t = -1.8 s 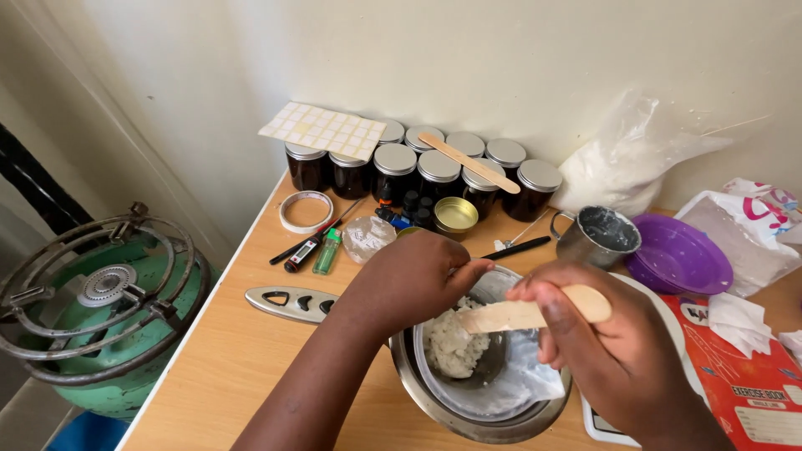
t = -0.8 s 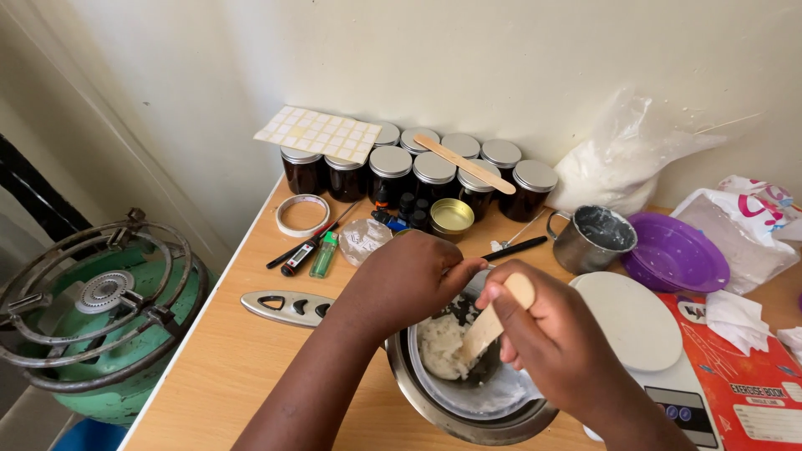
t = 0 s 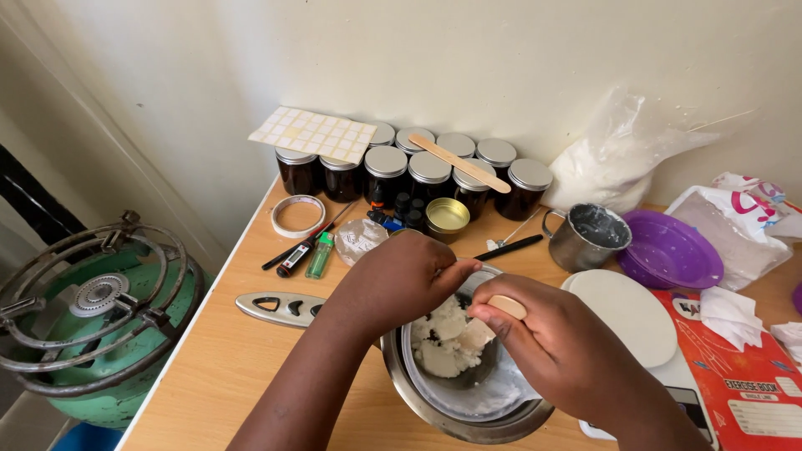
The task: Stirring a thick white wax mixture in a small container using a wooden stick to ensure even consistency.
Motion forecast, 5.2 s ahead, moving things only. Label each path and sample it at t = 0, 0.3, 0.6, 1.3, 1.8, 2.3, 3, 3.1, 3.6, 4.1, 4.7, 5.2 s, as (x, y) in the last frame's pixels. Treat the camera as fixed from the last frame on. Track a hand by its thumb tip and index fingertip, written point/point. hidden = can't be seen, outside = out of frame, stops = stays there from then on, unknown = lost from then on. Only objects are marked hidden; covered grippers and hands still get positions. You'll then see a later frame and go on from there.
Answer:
wooden stirring stick: (487, 323) (479, 354) (471, 350) (505, 336) (498, 305) (491, 315) (481, 314) (479, 315) (484, 313) (486, 320) (494, 311) (493, 313)
clear plastic jug of white wax: (467, 350) (469, 350) (470, 349) (469, 350) (469, 351) (468, 350) (465, 346) (464, 345) (462, 344) (462, 340) (475, 303) (475, 303)
left hand: (477, 265)/(424, 293) (478, 265)/(430, 297) (478, 265)/(429, 295) (477, 265)/(424, 295) (477, 266)/(431, 297) (478, 265)/(429, 296) (473, 264)/(426, 295) (473, 263)/(423, 293) (472, 264)/(420, 290) (469, 260)/(414, 284) (570, 331)/(560, 324) unknown
right hand: (481, 309)/(484, 327) (475, 345)/(452, 353) (462, 343)/(454, 353) (509, 339)/(495, 345) (485, 309)/(472, 308) (499, 306)/(478, 303) (466, 316)/(451, 322) (466, 317)/(452, 319) (475, 320)/(456, 314) (472, 322)/(462, 329) (489, 304)/(477, 308) (495, 307)/(480, 306)

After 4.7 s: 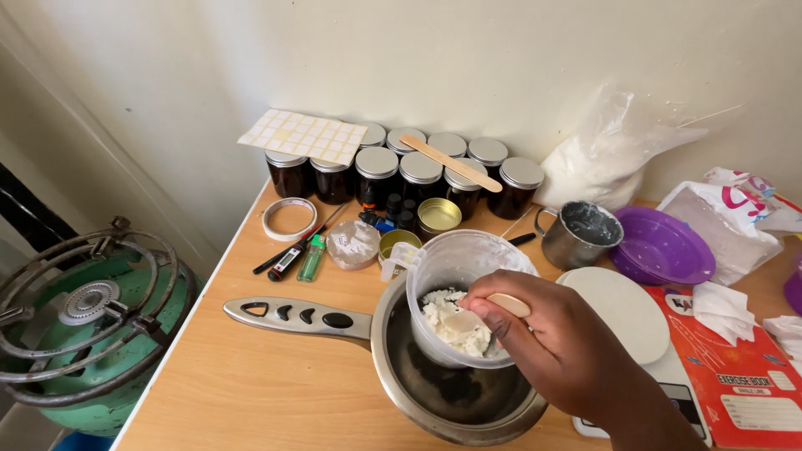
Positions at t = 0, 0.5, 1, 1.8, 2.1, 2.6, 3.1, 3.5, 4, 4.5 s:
wooden stirring stick: (484, 313) (483, 315) (482, 321) (483, 331) (486, 323) (467, 322) (509, 325) (496, 334) (503, 332) (483, 367)
clear plastic jug of white wax: (469, 301) (469, 301) (469, 301) (468, 338) (464, 337) (461, 343) (466, 345) stops
right hand: (479, 306)/(468, 310) (485, 310)/(470, 308) (482, 313)/(468, 317) (478, 324)/(461, 329) (486, 313)/(463, 307) (451, 334)/(449, 330) (525, 328)/(510, 330) (492, 339)/(473, 322) (537, 323)/(507, 325) (478, 376)/(464, 361)

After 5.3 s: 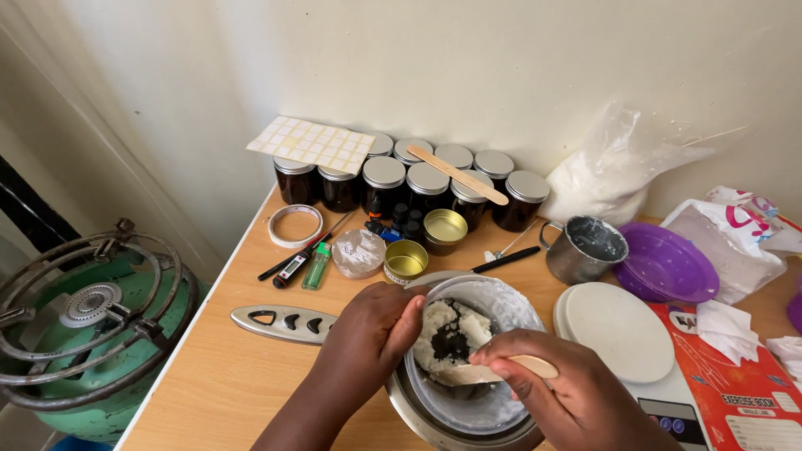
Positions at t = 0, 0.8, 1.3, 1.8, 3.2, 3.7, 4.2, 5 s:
wooden stirring stick: (491, 371) (540, 341) (485, 357) (531, 337) (518, 349) (535, 338) (496, 377) (522, 363)
right hand: (501, 367)/(477, 359) (561, 347)/(536, 335) (500, 353)/(477, 348) (543, 343)/(551, 336) (539, 314)/(526, 331) (580, 323)/(549, 332) (484, 382)/(470, 375) (543, 364)/(526, 347)

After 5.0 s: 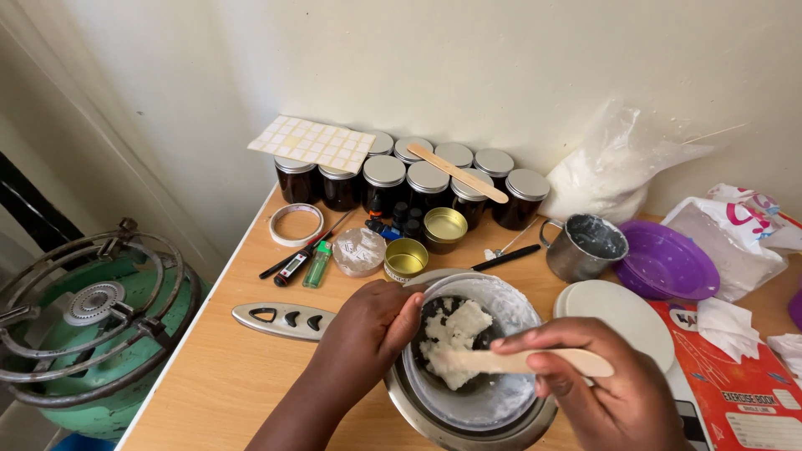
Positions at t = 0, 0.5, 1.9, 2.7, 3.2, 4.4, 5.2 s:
wooden stirring stick: (520, 362) (484, 384) (502, 345) (519, 357) (488, 376) (488, 376) (494, 299)
clear plastic jug of white wax: (472, 351) (472, 353) (471, 351) (471, 352) (470, 353) (472, 352) (471, 323)
left hand: (422, 299)/(400, 332) (423, 299)/(399, 333) (423, 299)/(397, 330) (422, 299)/(398, 333) (422, 299)/(398, 333) (421, 299)/(396, 330) (440, 253)/(399, 279)
right hand: (540, 363)/(524, 346) (468, 396)/(454, 376) (520, 354)/(499, 345) (536, 356)/(518, 345) (484, 387)/(471, 370) (490, 386)/(473, 382) (496, 264)/(494, 275)

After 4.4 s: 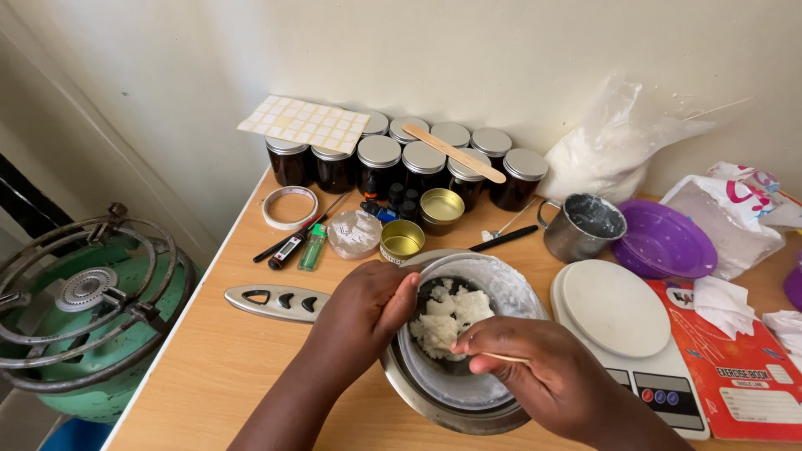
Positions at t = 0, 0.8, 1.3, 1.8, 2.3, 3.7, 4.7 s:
wooden stirring stick: (486, 355) (492, 277) (505, 289) (503, 278) (504, 286) (476, 311) (498, 307)
clear plastic jug of white wax: (470, 331) (469, 302) (463, 298) (472, 307) (473, 321) (467, 329) (469, 330)
left hand: (417, 278)/(393, 310) (437, 231)/(395, 258) (438, 216)/(395, 249) (454, 231)/(415, 257) (464, 247)/(427, 269) (463, 251)/(422, 270) (466, 255)/(430, 275)
right hand: (488, 364)/(471, 360) (495, 241)/(492, 252) (530, 259)/(522, 270) (524, 258)/(503, 256) (511, 272)/(492, 275) (485, 275)/(469, 300) (512, 287)/(484, 303)

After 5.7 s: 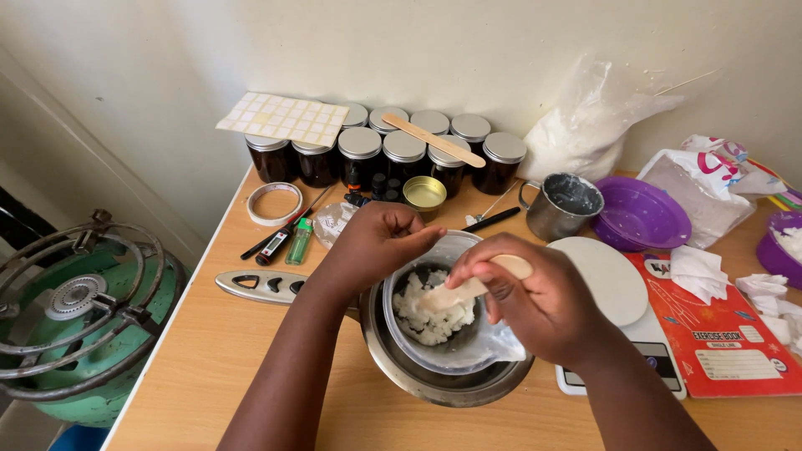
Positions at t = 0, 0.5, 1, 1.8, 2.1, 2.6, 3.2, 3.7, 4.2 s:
wooden stirring stick: (474, 284) (451, 294) (486, 282) (486, 267) (473, 281) (471, 272) (472, 279) (469, 275) (474, 271)
right hand: (481, 267)/(464, 279) (442, 291)/(427, 301) (487, 252)/(469, 263) (508, 229)/(492, 240) (472, 253)/(469, 274) (490, 236)/(471, 254) (475, 247)/(467, 273) (477, 242)/(463, 266) (484, 237)/(469, 260)

